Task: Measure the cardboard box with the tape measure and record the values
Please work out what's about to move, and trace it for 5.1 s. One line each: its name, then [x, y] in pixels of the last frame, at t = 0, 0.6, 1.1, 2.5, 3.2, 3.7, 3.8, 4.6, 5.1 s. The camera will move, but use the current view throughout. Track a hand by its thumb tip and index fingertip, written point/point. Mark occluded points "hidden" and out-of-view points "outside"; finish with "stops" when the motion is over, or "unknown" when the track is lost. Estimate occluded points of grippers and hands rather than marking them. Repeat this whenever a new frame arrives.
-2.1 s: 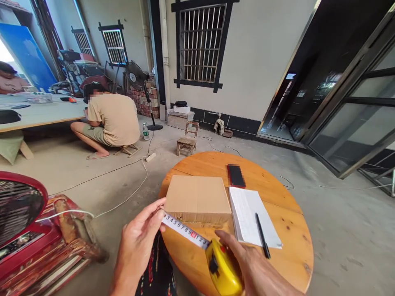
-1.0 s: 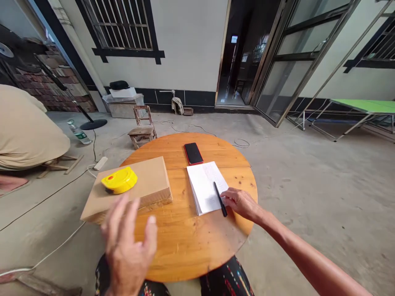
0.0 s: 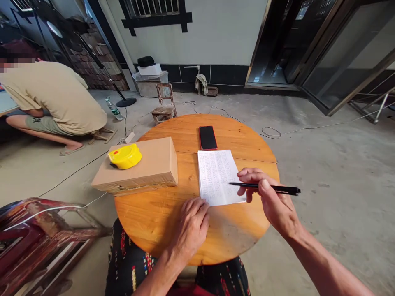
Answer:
black pen: [265, 187] [235, 201] stops
right hand: [261, 180]/[242, 183] [220, 197]/[219, 203] stops

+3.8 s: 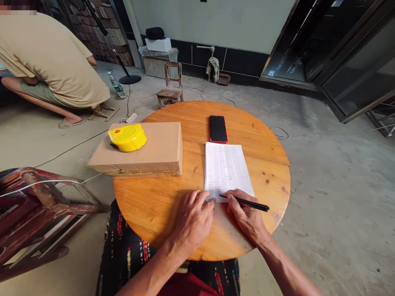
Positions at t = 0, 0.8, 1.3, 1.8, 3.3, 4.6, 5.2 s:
black pen: [245, 202] [243, 202] [244, 203] [245, 202] [247, 201] [225, 183] [216, 191]
left hand: [210, 207]/[217, 200] [210, 207]/[217, 201] [210, 208]/[218, 201] [209, 208]/[217, 201] [210, 207]/[217, 201] [209, 211]/[214, 210] [212, 214]/[214, 211]
right hand: [228, 195]/[223, 199] [228, 195]/[222, 199] [228, 195]/[224, 200] [229, 194]/[224, 199] [229, 193]/[225, 199] [236, 181]/[224, 172] [191, 166]/[188, 158]

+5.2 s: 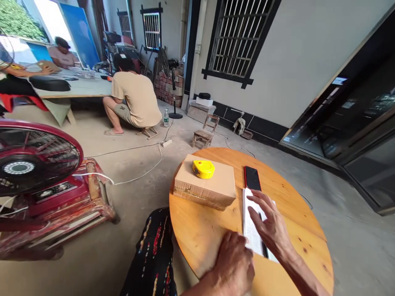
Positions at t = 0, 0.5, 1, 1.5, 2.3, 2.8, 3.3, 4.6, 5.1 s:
yellow tape measure: [204, 169] [207, 167] [243, 181] [260, 236] [197, 272] [245, 232] [280, 202] [210, 274] hidden
brown cardboard box: [205, 183] [205, 183] [208, 183] [212, 191] [218, 192] stops
right hand: [250, 207]/[245, 199] [198, 174]/[202, 163] [247, 174]/[241, 173] [266, 245]/[250, 221] unknown

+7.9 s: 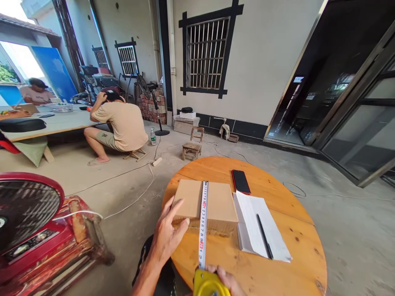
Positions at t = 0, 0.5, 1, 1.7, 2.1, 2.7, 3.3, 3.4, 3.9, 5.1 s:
yellow tape measure: hidden [190, 273] [244, 291] [206, 187] stops
brown cardboard box: [204, 207] [205, 208] [205, 208] [201, 206] [198, 200] [196, 193] stops
black pen: [264, 236] [264, 236] [264, 236] [264, 236] [264, 236] [264, 236] [307, 246] [330, 257] [345, 282] [284, 251]
left hand: [184, 218]/[184, 201] [164, 209]/[163, 195] [187, 222]/[187, 211] [181, 206]/[175, 196] [179, 199]/[174, 191] [217, 233]/[214, 212] [245, 255]/[252, 249] [243, 251]/[250, 244] [248, 256]/[255, 252] [248, 251]/[256, 254]

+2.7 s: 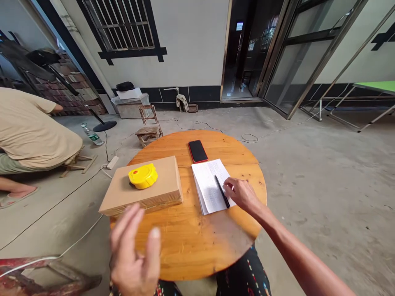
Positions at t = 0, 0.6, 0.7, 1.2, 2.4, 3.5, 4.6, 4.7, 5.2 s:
black pen: [222, 192] [245, 191] [260, 193] [270, 208] [233, 201] stops
left hand: [157, 226]/[144, 208] [205, 218]/[211, 210] [202, 217]/[208, 207] [208, 217]/[214, 210] [208, 213]/[215, 211] [209, 213]/[215, 211] [208, 213]/[215, 211] [208, 213]/[216, 210] [209, 213]/[216, 208]
right hand: [227, 186]/[225, 190] [244, 191]/[236, 185] [254, 195]/[251, 187] [251, 208]/[249, 211] [220, 203]/[220, 207] stops

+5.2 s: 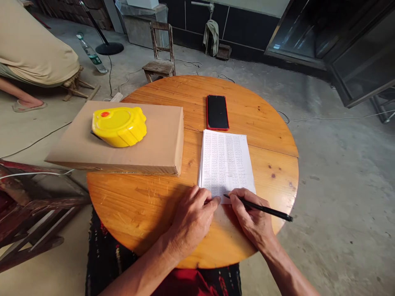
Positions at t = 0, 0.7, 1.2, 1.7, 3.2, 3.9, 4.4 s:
black pen: [259, 207] [258, 208] [261, 208] [260, 207] [263, 207] [270, 207] [239, 193]
left hand: [210, 204]/[221, 199] [210, 203]/[222, 199] [210, 203]/[222, 199] [210, 203]/[221, 200] [209, 203]/[222, 199] [205, 206]/[220, 205] [205, 210]/[219, 209]
right hand: [233, 196]/[230, 201] [233, 197]/[230, 203] [235, 197]/[233, 202] [234, 196]/[231, 201] [236, 196]/[233, 202] [247, 188]/[244, 180] [251, 183]/[235, 169]

